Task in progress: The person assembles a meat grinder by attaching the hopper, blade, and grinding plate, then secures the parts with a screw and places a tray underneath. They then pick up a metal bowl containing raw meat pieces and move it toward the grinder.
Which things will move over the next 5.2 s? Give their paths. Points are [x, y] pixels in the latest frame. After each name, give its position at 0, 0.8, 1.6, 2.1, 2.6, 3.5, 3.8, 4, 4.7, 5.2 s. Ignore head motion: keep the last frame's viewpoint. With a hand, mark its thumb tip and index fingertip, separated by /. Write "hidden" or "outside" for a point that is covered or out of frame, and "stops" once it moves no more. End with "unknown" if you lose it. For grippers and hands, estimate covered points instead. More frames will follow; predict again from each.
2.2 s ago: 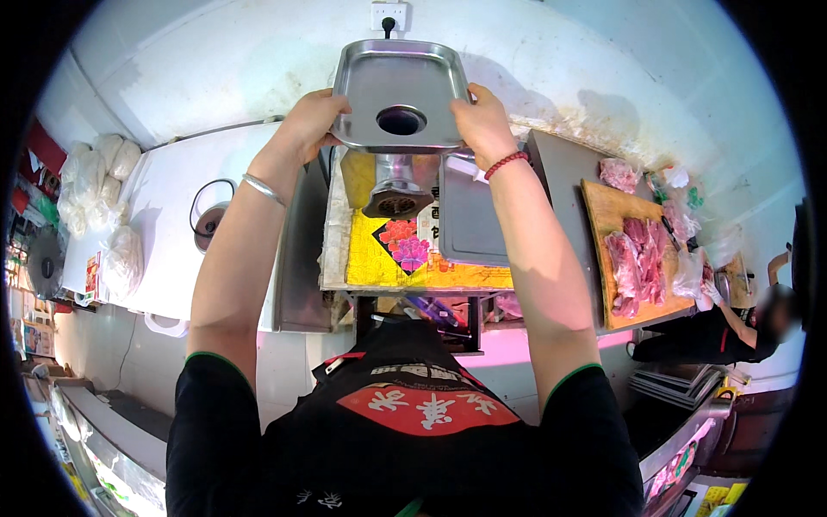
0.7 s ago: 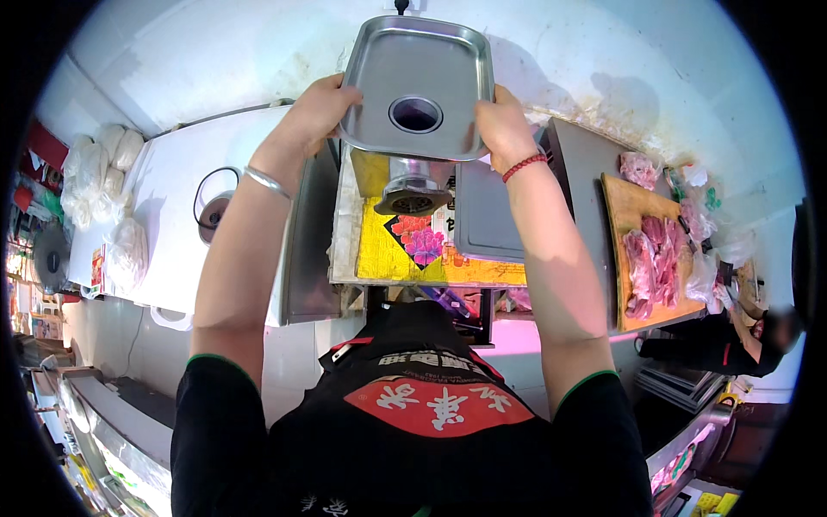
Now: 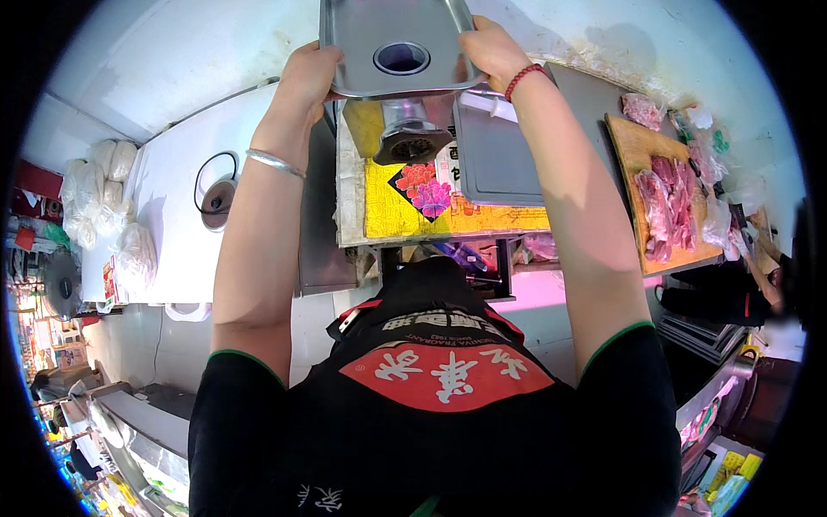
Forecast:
flat grey rectangular tray: [499, 149] [499, 149] [499, 149] [513, 127] [524, 137] stops
left hand: [340, 50]/[345, 53] [346, 304]/[351, 303] [367, 307]/[369, 305] [351, 331]/[354, 329] [370, 288]/[373, 288] [430, 412]/[424, 406] [427, 454]/[426, 449] [448, 487]/[450, 481] [452, 499]/[452, 496] [446, 499]/[444, 497]
right hand: [461, 43]/[451, 33] [507, 252]/[499, 253] [501, 210]/[492, 214] [520, 177]/[516, 186] [476, 288]/[476, 293] [447, 477]/[446, 469] outside outside outside outside

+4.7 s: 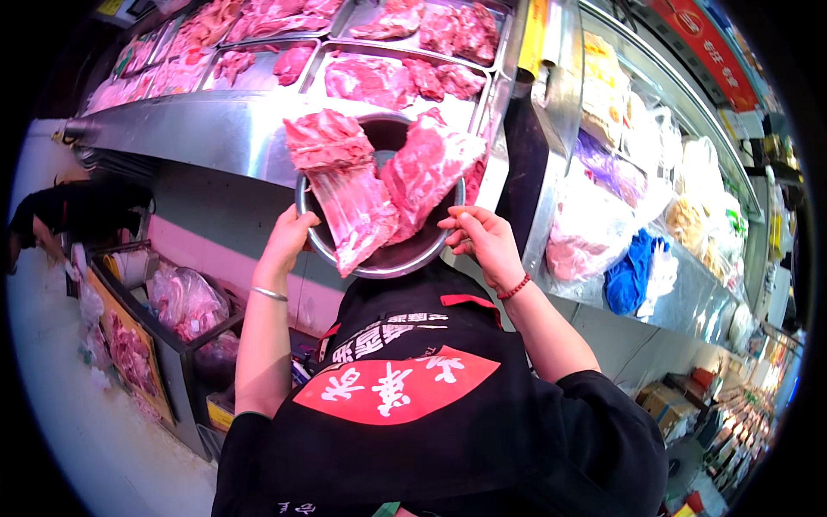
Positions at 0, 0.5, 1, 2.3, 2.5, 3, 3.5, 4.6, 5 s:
round steel bowl: [380, 194] [381, 197] [378, 198] [368, 205] [364, 208] [364, 202] [361, 204] [273, 243] [228, 297]
long tapered pork rib slab: [342, 185] [342, 185] [354, 176] [259, 125] [218, 108] [269, 142] [259, 147] stops
thick rectangular pork rib piece: [426, 168] [426, 168] [426, 168] [426, 168] [426, 168] [426, 168] [416, 187] [316, 36] [326, 145]
left hand: [315, 218]/[316, 216] [325, 216]/[329, 215] [333, 213]/[339, 207] [336, 213]/[346, 205] [336, 213]/[345, 203] [340, 218]/[346, 212] [333, 221]/[340, 213] [275, 279]/[281, 274] [252, 346]/[254, 342]
right hand: [463, 215]/[452, 213] [383, 181]/[392, 150] [354, 177]/[370, 110] [299, 121]/[312, 26] [239, 77]/outside [280, 131]/[304, 98] [440, 200]/[462, 185] [314, 59]/[317, 37] [339, 173]/[328, 166]

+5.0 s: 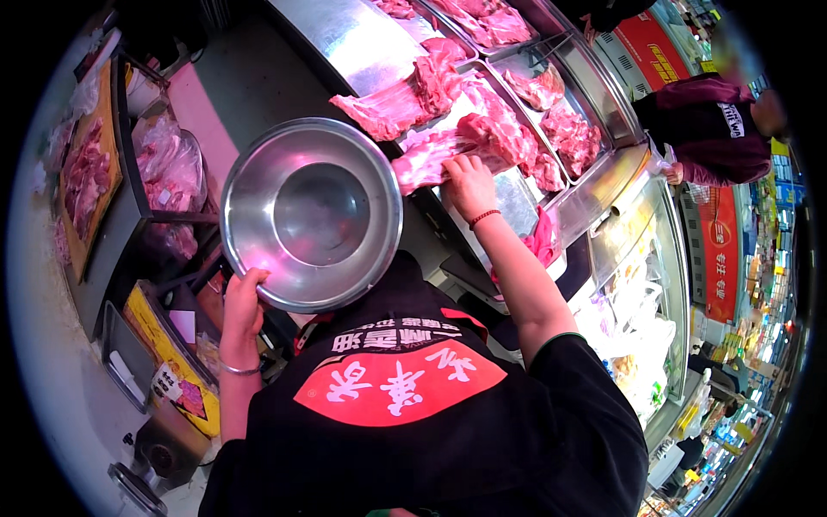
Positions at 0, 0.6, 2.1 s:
round steel bowl: [311, 215] [231, 313] [182, 433]
thick rectangular pork rib piece: [459, 150] [456, 133] [455, 149]
left hand: [261, 272]/[265, 269] [268, 329]/[274, 322] [288, 312]/[282, 304]
right hand: [450, 179]/[447, 166] [454, 174]/[455, 146] [421, 256]/[430, 227]

